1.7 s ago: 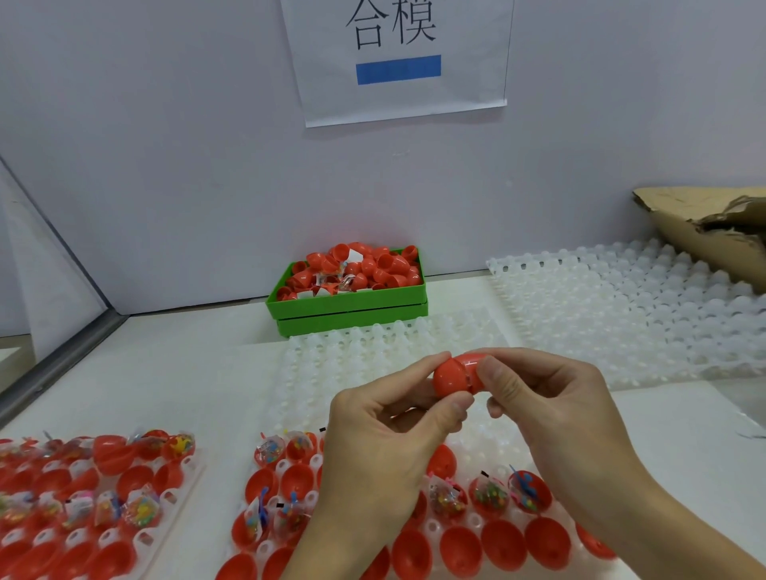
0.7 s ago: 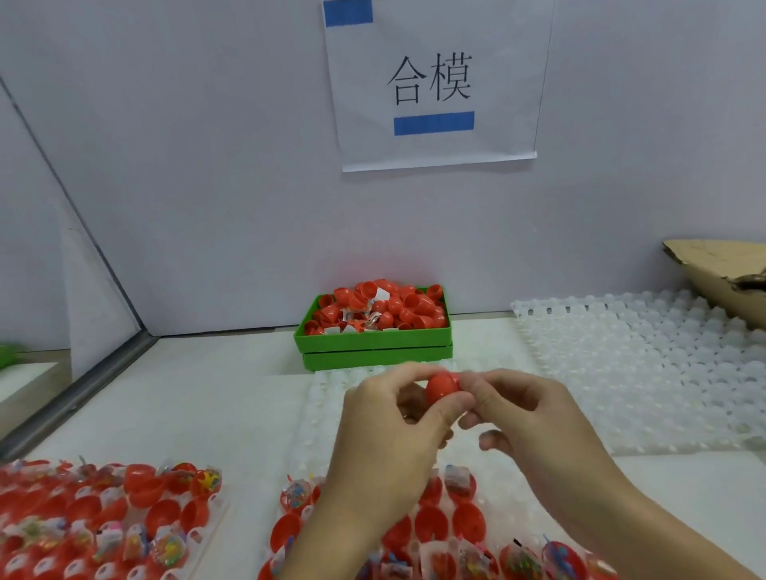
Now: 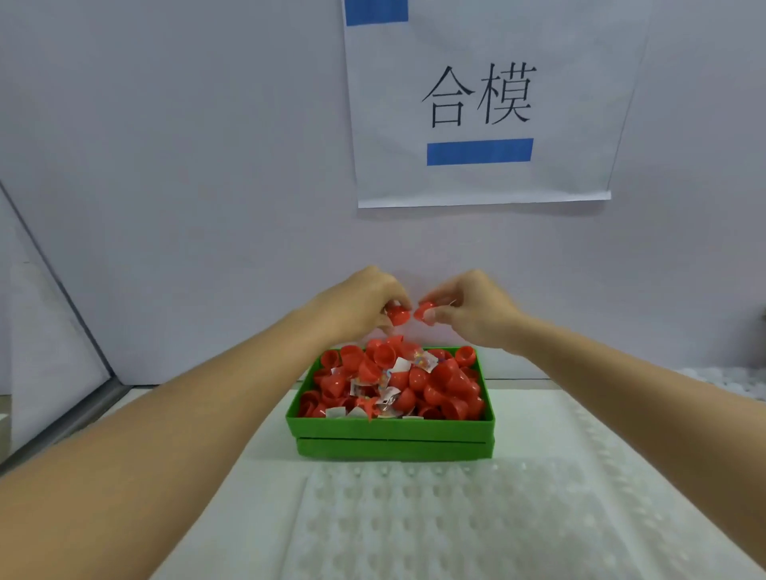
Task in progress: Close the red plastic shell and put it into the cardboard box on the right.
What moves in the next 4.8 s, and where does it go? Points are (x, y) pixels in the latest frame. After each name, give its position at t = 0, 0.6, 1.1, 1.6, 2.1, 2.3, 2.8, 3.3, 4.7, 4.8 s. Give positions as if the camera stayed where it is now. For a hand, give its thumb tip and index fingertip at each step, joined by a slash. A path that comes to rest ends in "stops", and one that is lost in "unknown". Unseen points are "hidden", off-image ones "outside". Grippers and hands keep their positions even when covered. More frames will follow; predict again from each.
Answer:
red plastic egg shell: (409, 315) (316, 342) hidden hidden hidden hidden hidden hidden hidden hidden
left hand: (389, 325)/(406, 305) (328, 350)/(311, 357) (339, 371)/(345, 369) outside outside outside outside outside outside outside
right hand: (423, 313)/(418, 306) (462, 324)/(450, 319) (546, 414)/(521, 406) outside outside outside outside outside outside outside

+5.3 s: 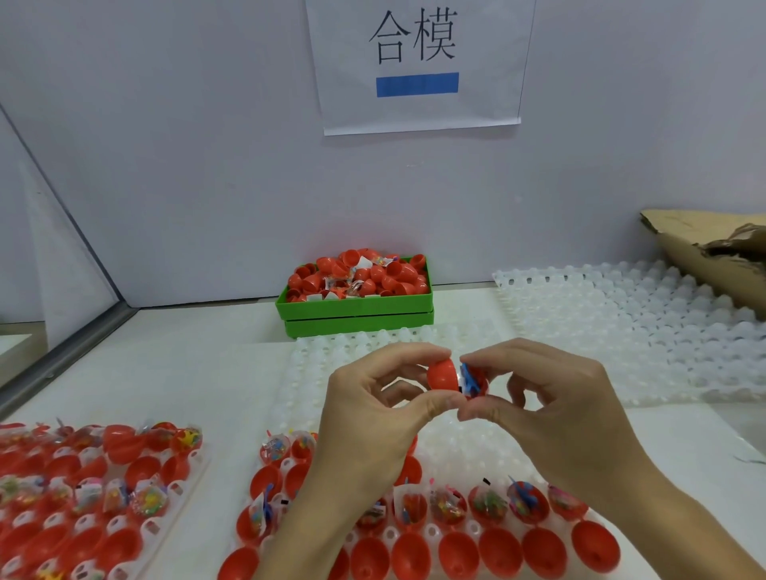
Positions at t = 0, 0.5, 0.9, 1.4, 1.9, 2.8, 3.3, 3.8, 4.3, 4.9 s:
red plastic egg shell: (456, 378) (462, 386) (464, 388) (465, 383) (451, 382) (462, 387) (474, 373) (467, 378) (474, 364) (468, 383)
left hand: (467, 397)/(456, 354) (469, 398)/(466, 359) (468, 408)/(469, 361) (471, 401)/(470, 367) (446, 394)/(457, 361) (459, 388)/(471, 359) (456, 367)/(459, 340) (455, 361)/(467, 367) (484, 366)/(481, 328) (470, 382)/(488, 359)
right hand: (457, 405)/(452, 366) (460, 424)/(454, 346) (466, 415)/(463, 357) (465, 407)/(465, 366) (468, 389)/(456, 360) (451, 401)/(444, 360) (469, 410)/(459, 351) (441, 404)/(446, 346) (473, 382)/(456, 340) (450, 396)/(440, 373)

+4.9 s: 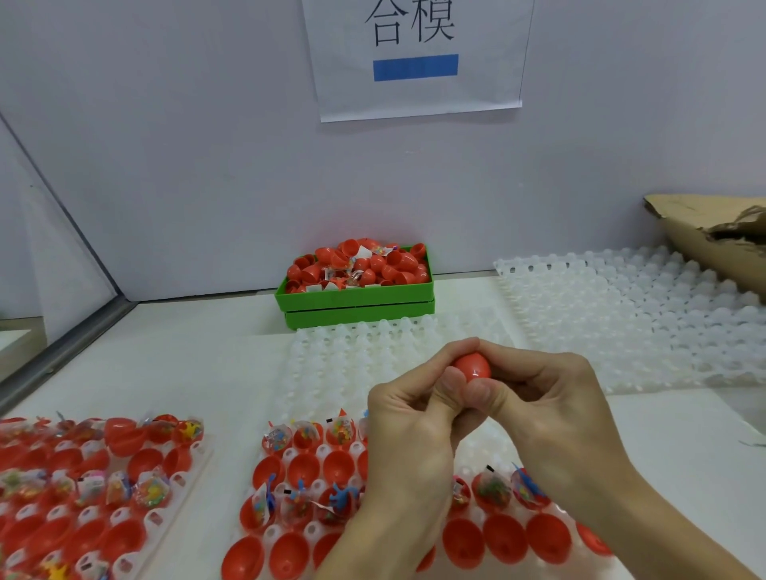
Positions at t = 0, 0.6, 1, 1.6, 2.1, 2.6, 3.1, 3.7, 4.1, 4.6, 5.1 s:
red plastic egg shell: (472, 370) (465, 361) (463, 366) (463, 370) (460, 379) (465, 376) (466, 378) (469, 376) (453, 373) (466, 362) (465, 365)
left hand: (473, 368)/(491, 345) (482, 373)/(477, 345) (472, 380)/(467, 343) (462, 380)/(472, 347) (458, 389)/(469, 348) (444, 380)/(458, 343) (482, 367)/(489, 356) (470, 361)/(494, 361) (437, 341)/(482, 348) (463, 368)/(463, 346) (481, 377)/(473, 348)
right hand: (453, 382)/(442, 359) (489, 340)/(441, 354) (472, 367)/(459, 347) (467, 372)/(456, 351) (465, 380)/(452, 361) (442, 392)/(435, 363) (460, 381)/(430, 354) (454, 387)/(431, 366) (455, 390)/(433, 349) (461, 383)/(459, 338) (483, 358)/(465, 351)

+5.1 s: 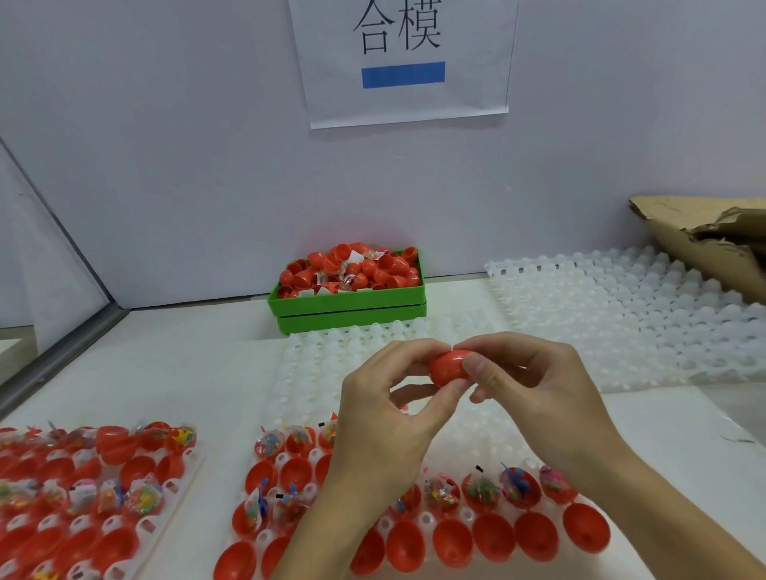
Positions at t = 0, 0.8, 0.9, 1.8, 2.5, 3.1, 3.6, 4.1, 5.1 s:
red plastic egg shell: (452, 367) (403, 334) (403, 334) (460, 351) (498, 348) (451, 368) (457, 372) (453, 388) (457, 375)
left hand: (468, 379)/(460, 351) (381, 331)/(418, 334) (381, 331)/(418, 333) (469, 369)/(455, 320) (490, 407)/(459, 341) (475, 397)/(475, 350) (474, 393)/(470, 353) (462, 402)/(468, 374) (470, 379)/(474, 349)
right hand: (469, 360)/(452, 353) (479, 336)/(459, 332) (482, 343)/(457, 335) (480, 347)/(452, 331) (507, 334)/(494, 335) (460, 369)/(446, 364) (473, 379)/(465, 374) (471, 393)/(456, 387) (455, 372)/(427, 360)

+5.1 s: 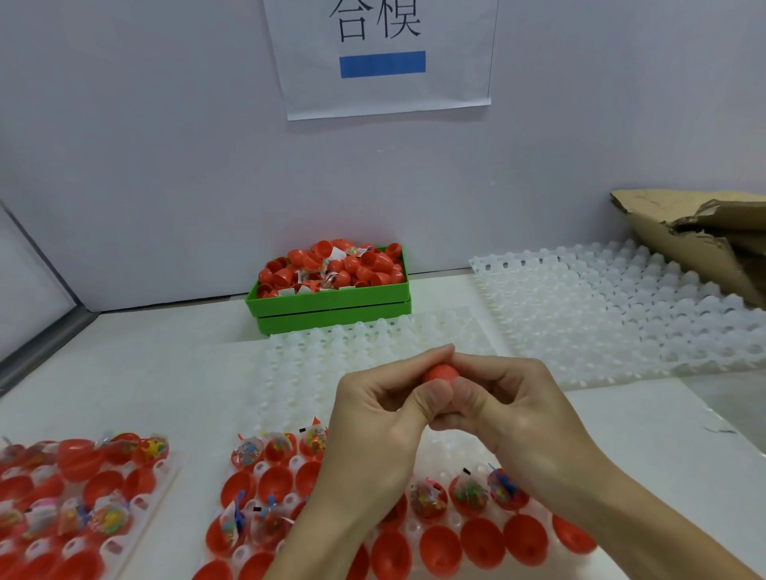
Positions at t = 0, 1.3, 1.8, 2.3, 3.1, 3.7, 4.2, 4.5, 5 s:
red plastic egg shell: (442, 378) (470, 334) (598, 205) (733, 193) hidden hidden hidden hidden hidden
red plastic egg shell: hidden hidden hidden hidden (385, 449) (381, 418) (436, 372) (441, 376) (451, 383)
left hand: (456, 380)/(459, 349) (388, 334)/(427, 351) (381, 345)/(422, 371) unknown
right hand: (440, 373)/(411, 361) (490, 334)/(457, 344) (608, 195)/(574, 205) (621, 196)/(608, 196) (467, 398)/(445, 388) (457, 392)/(435, 375) (462, 366)/(431, 361) (457, 366)/(431, 366) (453, 373)/(440, 377)

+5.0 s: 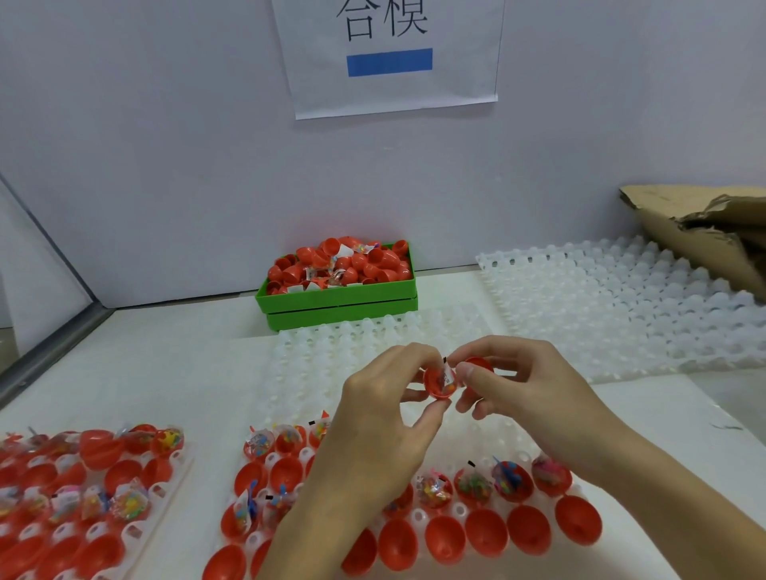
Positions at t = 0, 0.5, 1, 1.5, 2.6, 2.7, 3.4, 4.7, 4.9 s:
red plastic egg shell: (456, 378) (453, 380) (449, 371) (449, 368) (447, 367) (445, 372) (445, 364) stops
left hand: (444, 393)/(455, 367) (445, 395)/(460, 358) (439, 392)/(450, 353) (449, 377)/(459, 348) (439, 375)/(447, 364) (434, 371)/(442, 362) (445, 373)/(453, 346) (443, 371)/(452, 360) (443, 380)/(457, 352)
right hand: (458, 368)/(445, 372) (454, 363)/(443, 373) (471, 365)/(444, 355) (458, 383)/(450, 353) (448, 391)/(444, 354) (446, 396)/(441, 358) (451, 387)/(444, 350) (446, 383)/(444, 347) (453, 380)/(449, 345)

